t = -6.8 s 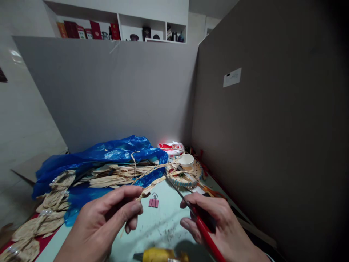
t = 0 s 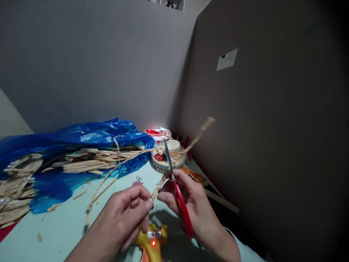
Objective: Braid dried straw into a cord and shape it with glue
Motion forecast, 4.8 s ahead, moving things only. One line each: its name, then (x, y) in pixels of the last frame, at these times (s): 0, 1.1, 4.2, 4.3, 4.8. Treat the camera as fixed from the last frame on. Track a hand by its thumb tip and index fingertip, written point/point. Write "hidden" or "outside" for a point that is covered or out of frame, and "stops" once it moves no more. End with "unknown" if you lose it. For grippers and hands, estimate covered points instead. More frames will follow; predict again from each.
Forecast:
red-handled scissors: (176, 189) (192, 170) (184, 207) stops
braided straw cord: (164, 180) (177, 176) hidden hidden hidden
right hand: (157, 197)/(165, 190) (174, 171)/(179, 170) (182, 222)/(174, 237) (184, 221)/(174, 237) (181, 222)/(173, 232)

